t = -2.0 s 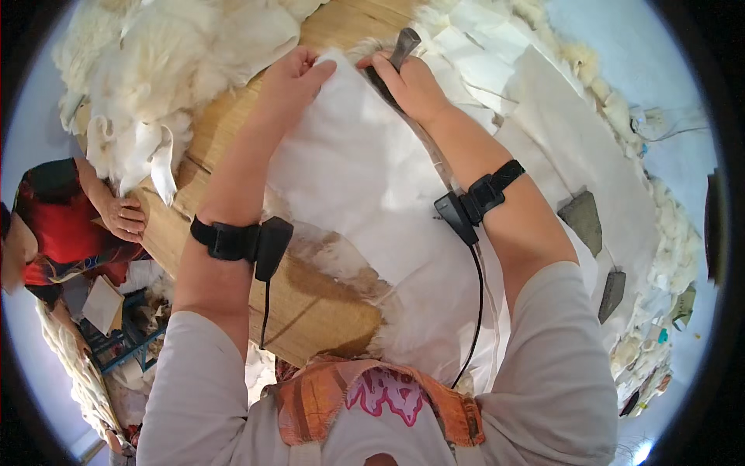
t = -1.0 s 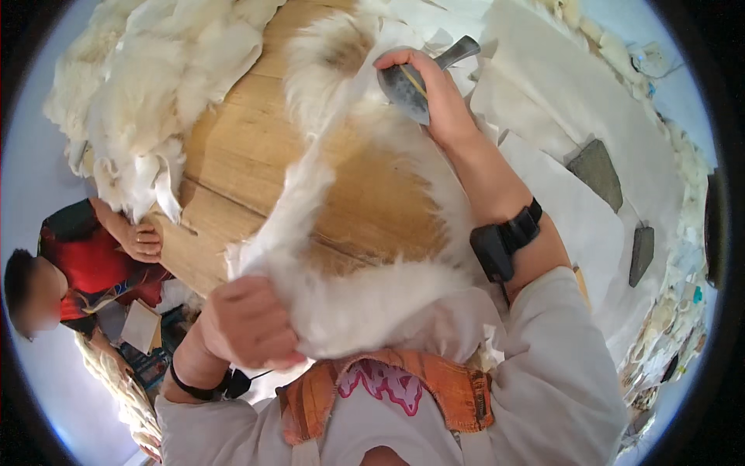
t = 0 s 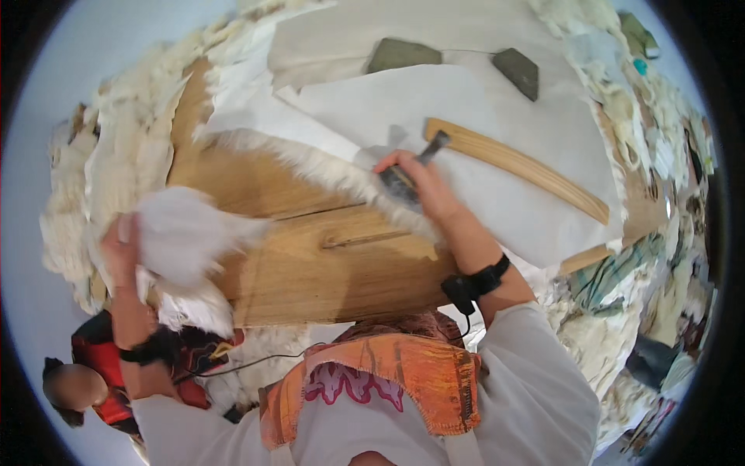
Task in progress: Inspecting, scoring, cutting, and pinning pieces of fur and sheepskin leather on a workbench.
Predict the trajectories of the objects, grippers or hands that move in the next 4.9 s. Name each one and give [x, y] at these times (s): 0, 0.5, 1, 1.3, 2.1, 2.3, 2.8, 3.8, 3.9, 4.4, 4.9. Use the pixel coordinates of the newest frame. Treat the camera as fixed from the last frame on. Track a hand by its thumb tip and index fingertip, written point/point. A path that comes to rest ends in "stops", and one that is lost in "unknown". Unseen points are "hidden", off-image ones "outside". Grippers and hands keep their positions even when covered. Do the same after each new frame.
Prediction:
metal fur knife with curved blade: [410, 172] [567, 163] [583, 171] [528, 121] [254, 93] [252, 105] [253, 112] [229, 90] [228, 89] [259, 80] [417, 189]
large white fur piece with ragged edge: [192, 245] [137, 178] stops
curved wooden ruler: [520, 165] [522, 166] [535, 99] [422, 36] [340, 123] [340, 123] [340, 123] [340, 123] [340, 123] [340, 123] [348, 132]
large paper pattern sheet: [448, 116] [448, 116] [434, 98] [381, 115] [371, 92] [371, 92] [371, 92] [371, 92] [371, 92] [371, 92] [412, 149]
small fluffy fur scrap: hidden hidden hidden hidden [227, 119] [228, 127] [225, 124] [190, 134] [187, 133] hidden hidden
left hand: [133, 217]/[129, 220] [339, 99]/[328, 68] [346, 116]/[342, 101] [265, 198]/[266, 186] [229, 137]/[226, 123] [230, 136]/[226, 130] [228, 129]/[226, 124] [171, 127]/[173, 127] [159, 127]/[162, 126] [209, 292]/[222, 276] [322, 232]/[320, 237]
right hand: [400, 157]/[384, 175] [548, 164]/[544, 154] [576, 176]/[575, 147] [513, 132]/[503, 87] [238, 86]/[238, 95] [233, 100]/[235, 106] [232, 115]/[234, 114] [224, 98]/[234, 103] [225, 94]/[233, 101] [248, 64]/[249, 86] [410, 206]/[398, 174]

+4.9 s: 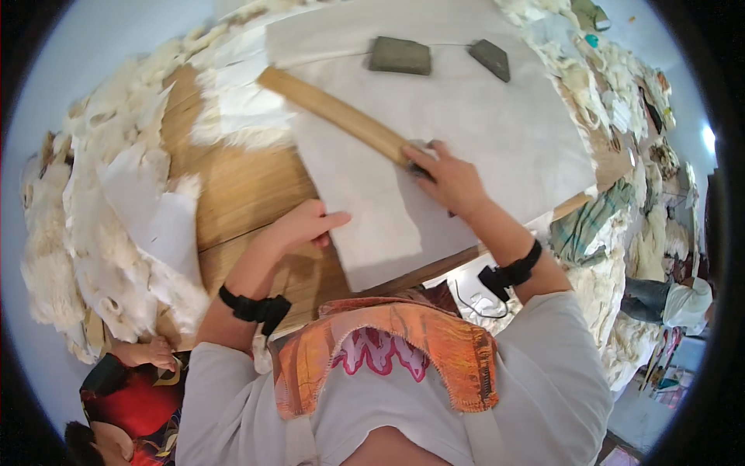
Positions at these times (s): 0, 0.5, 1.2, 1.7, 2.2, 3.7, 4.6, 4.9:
metal fur knife with curved blade: [424, 167] [574, 114] [519, 116] [541, 148] stops
large white fur piece with ragged edge: [157, 221] [157, 221] [204, 189] [304, 252] [327, 228] [333, 195] [370, 203] [365, 201]
curved wooden ruler: [355, 122] [546, 54] [459, 71] [476, 85] stops
large paper pattern sheet: [425, 128] [441, 70] [473, 77] stops
left hand: [349, 216]/[343, 223] [407, 60]/[383, 37] [196, 235]/[195, 202] [237, 271]/[221, 250] [232, 188]/[226, 170] [357, 159]/[320, 132] [369, 158]/[329, 130] [406, 166]/[372, 138]
right hand: [424, 180]/[410, 153] [569, 113]/[569, 86] [508, 118]/[499, 100] [364, 188]/[347, 160] [439, 197]/[444, 182] [431, 171]/[441, 172] [477, 198]/[479, 191] [487, 209]/[490, 210]

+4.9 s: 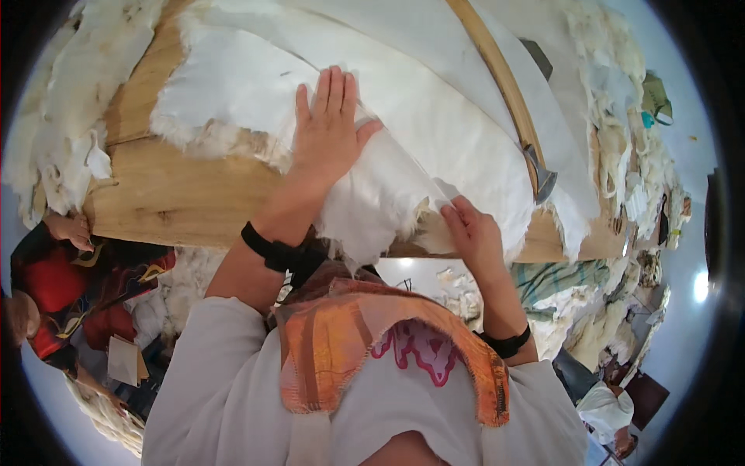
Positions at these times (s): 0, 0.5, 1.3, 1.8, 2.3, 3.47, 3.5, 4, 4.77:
metal fur knife with curved blade: [541, 178] [541, 178] [533, 159] [400, 182] [408, 183] [385, 146] [384, 146] [492, 217] [596, 215]
white sheepskin offcut: hidden hidden hidden hidden [474, 225] [494, 217] [504, 221] hidden hidden
left hand: [375, 122]/[349, 75] [372, 124]/[341, 79] [460, 208]/[445, 161] [413, 179]/[399, 157] [416, 184]/[409, 162] [397, 144]/[371, 116] [395, 143]/[369, 116] [480, 220]/[485, 195] [531, 240]/[537, 215]
right hand: [447, 211]/[450, 214] [475, 181]/[480, 177] [514, 151]/[519, 136] [443, 195]/[441, 165] [449, 189]/[446, 183] [518, 194]/[515, 187] [530, 198]/[529, 191] [536, 277]/[547, 251] [588, 214]/[591, 206]

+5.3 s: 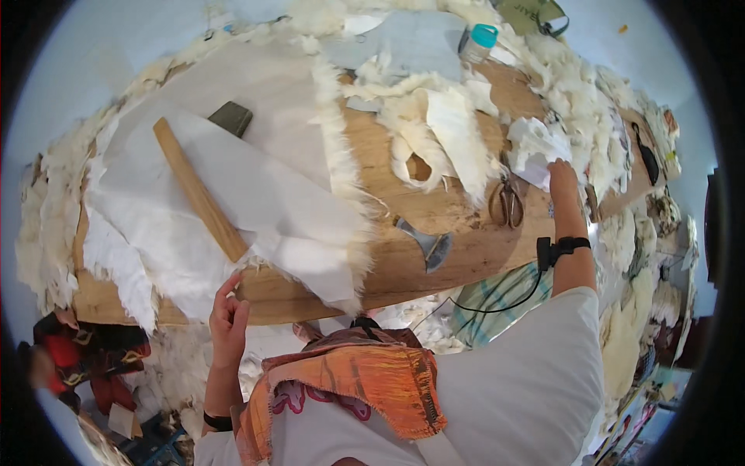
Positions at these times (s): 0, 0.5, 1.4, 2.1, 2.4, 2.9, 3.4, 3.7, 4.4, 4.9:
needle with white thread: hidden [217, 304] hidden [164, 262] [165, 259] [162, 251] [157, 250] [133, 251] [154, 257] [131, 335]
left hand: [245, 307]/[236, 280] [235, 343]/[218, 302] [63, 226]/[51, 219] [155, 259]/[155, 252] [158, 257]/[159, 250] [158, 254]/[158, 251] [156, 252]/[156, 248] [158, 247]/[159, 240] [157, 253]/[160, 248] [158, 254]/[161, 248]
right hand: [554, 172]/[551, 169] [222, 324]/[210, 315] [394, 73]/[403, 62] [163, 270]/[169, 269] [166, 268]/[167, 260] [164, 250]/[164, 248] [160, 260]/[156, 249] [135, 257]/[132, 252] [161, 263]/[162, 254] [133, 362]/[133, 360]

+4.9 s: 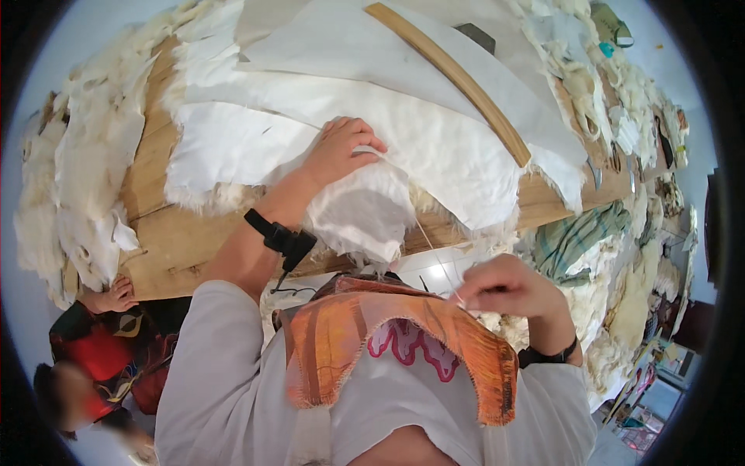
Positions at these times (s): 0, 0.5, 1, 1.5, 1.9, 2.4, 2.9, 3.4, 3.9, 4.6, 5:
needle with white thread: [442, 268] [449, 295] [456, 252] [440, 145] [432, 220] [411, 213] [443, 270] [397, 210] [434, 271] [410, 213] [413, 135]
left hand: [372, 160]/[378, 152] [394, 169]/[401, 162] [372, 149]/[370, 149] [398, 165]/[400, 170] [377, 150]/[377, 146] [379, 145]/[379, 145] [369, 152]/[365, 150] [377, 146]/[374, 146] [369, 148]/[367, 145] [372, 154]/[369, 151] [381, 161]/[379, 158]
right hand: [469, 306]/[456, 306] [501, 317]/[480, 314] [485, 293]/[461, 282] [432, 176]/[419, 160] [446, 244]/[434, 245] [416, 215]/[411, 215] [452, 278]/[447, 278] [402, 211]/[404, 212] [447, 278]/[439, 273] [415, 222]/[414, 224] [415, 146]/[411, 155]

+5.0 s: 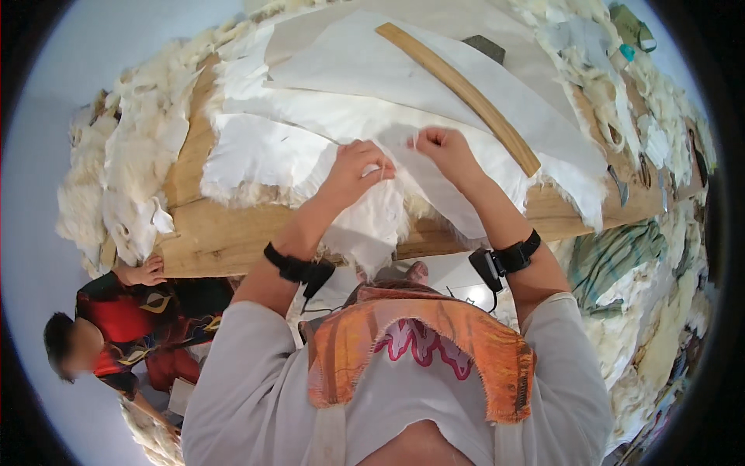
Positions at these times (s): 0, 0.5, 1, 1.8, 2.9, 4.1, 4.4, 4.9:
needle with white thread: [411, 144] [419, 258] [395, 235] [484, 246] hidden [324, 133] [325, 124] [317, 130]
left hand: [383, 169]/[383, 167] [378, 164]/[378, 158] [377, 164]/[374, 163] [373, 176]/[371, 177] [169, 190]/[173, 184] [308, 134]/[313, 128] stops
right hand: [409, 153]/[407, 162] [419, 254]/[415, 257] [403, 236]/[403, 237] [490, 259]/[492, 262] [687, 166]/[684, 158] [322, 140]/[329, 130] [328, 126]/[329, 121] [322, 134]/[322, 122]

